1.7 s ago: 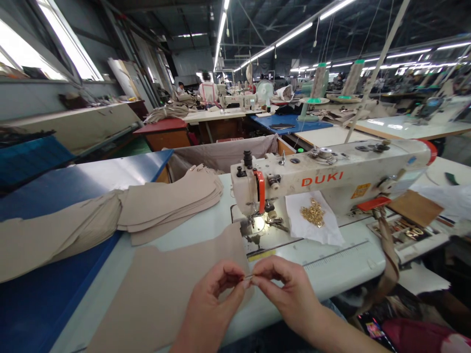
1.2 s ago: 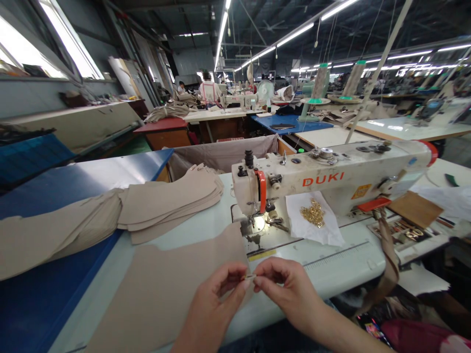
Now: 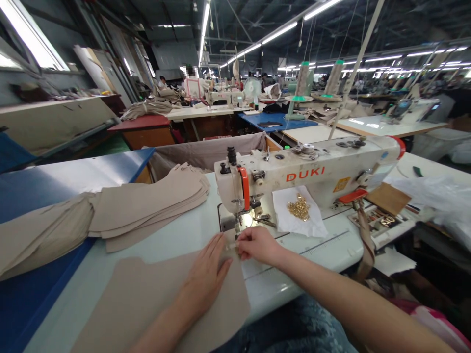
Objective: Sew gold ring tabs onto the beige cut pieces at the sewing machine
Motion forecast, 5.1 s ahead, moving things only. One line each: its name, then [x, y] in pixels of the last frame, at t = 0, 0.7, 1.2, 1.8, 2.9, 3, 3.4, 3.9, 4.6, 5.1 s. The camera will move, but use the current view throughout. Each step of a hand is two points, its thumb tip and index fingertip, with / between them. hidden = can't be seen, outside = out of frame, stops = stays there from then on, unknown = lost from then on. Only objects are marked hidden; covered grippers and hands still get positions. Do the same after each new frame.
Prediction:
beige cut piece: [162, 299] [164, 304] [169, 297] [167, 298] [165, 297] [165, 297] [164, 296] [162, 298] [185, 267] [186, 264]
gold ring with beige tab: [233, 243] [233, 238] [233, 237] [233, 239] [233, 240] [233, 240] [234, 239] [234, 239] [241, 221] [241, 222]
left hand: [228, 259]/[227, 237] [231, 241]/[235, 247] [232, 242]/[236, 247] [233, 243]/[236, 247] [234, 244]/[236, 249] [234, 244]/[236, 248] [234, 244]/[237, 247] [231, 246]/[237, 245] [241, 228]/[246, 229] [240, 226]/[245, 225]
right hand: [241, 250]/[238, 253] [236, 241]/[236, 247] [255, 285]/[248, 282] [238, 274]/[240, 276] [238, 274]/[238, 275] [238, 274]/[238, 275] [238, 267]/[237, 266] [236, 258]/[235, 257] [243, 239]/[244, 239] [243, 236]/[243, 236]

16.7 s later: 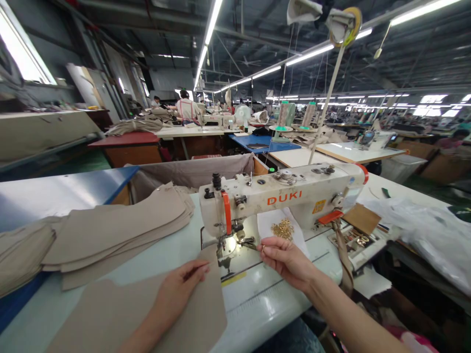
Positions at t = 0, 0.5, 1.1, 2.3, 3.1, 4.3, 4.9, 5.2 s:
beige cut piece: [140, 314] [115, 343] stops
gold ring with beige tab: [261, 248] [223, 288] [215, 290] [212, 286] [209, 305] [212, 309] [214, 309] [220, 309]
left hand: [206, 267]/[208, 266] [215, 295]/[223, 294] [206, 299]/[213, 305] [210, 296]/[216, 304] [211, 307]/[211, 304] [213, 313]/[202, 316] [211, 314]/[204, 318] [213, 303]/[210, 303]
right hand: [264, 251]/[262, 244] [227, 291]/[223, 288] [224, 288]/[214, 289] [223, 294]/[207, 300] [206, 305]/[214, 302] [217, 308]/[219, 319] [216, 311]/[218, 318] [227, 309]/[228, 313]

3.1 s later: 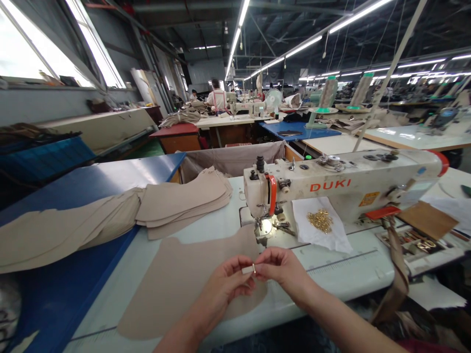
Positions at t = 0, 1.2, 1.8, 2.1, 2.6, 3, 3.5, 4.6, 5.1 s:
beige cut piece: [188, 279] [188, 279] [188, 279] [188, 279] [192, 288] [193, 290] [194, 291] [193, 286] [195, 284]
gold ring with beige tab: [253, 269] [256, 273] [258, 273] [262, 275] [255, 245] [254, 239] stops
left hand: [255, 270]/[254, 268] [258, 275]/[248, 276] [255, 276]/[249, 278] [256, 268]/[253, 268] [251, 256]/[251, 235] [252, 244]/[254, 247] [254, 245]/[256, 250] stops
right hand: [253, 268]/[257, 267] [260, 273]/[262, 282] [260, 275]/[262, 281] [268, 276]/[269, 279] [259, 249]/[261, 249] [259, 247]/[259, 250] [261, 245]/[259, 251] [259, 270]/[260, 271] [260, 270]/[261, 271]

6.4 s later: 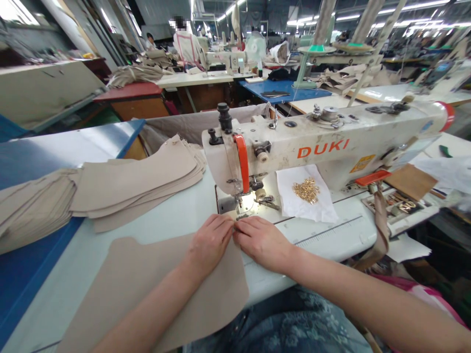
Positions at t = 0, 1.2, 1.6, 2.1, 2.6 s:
beige cut piece: [156, 282] [173, 254] [173, 255] [174, 260] [171, 255]
gold ring with beige tab: [234, 223] [240, 202] stops
left hand: [235, 227]/[237, 229] [239, 208]/[243, 208] [238, 207]/[243, 207] [237, 214]/[242, 208] [238, 214]/[244, 207]
right hand: [236, 242]/[236, 239] [243, 218]/[244, 219] [243, 217]/[244, 218] [244, 224]/[244, 223] [243, 223]/[243, 222]

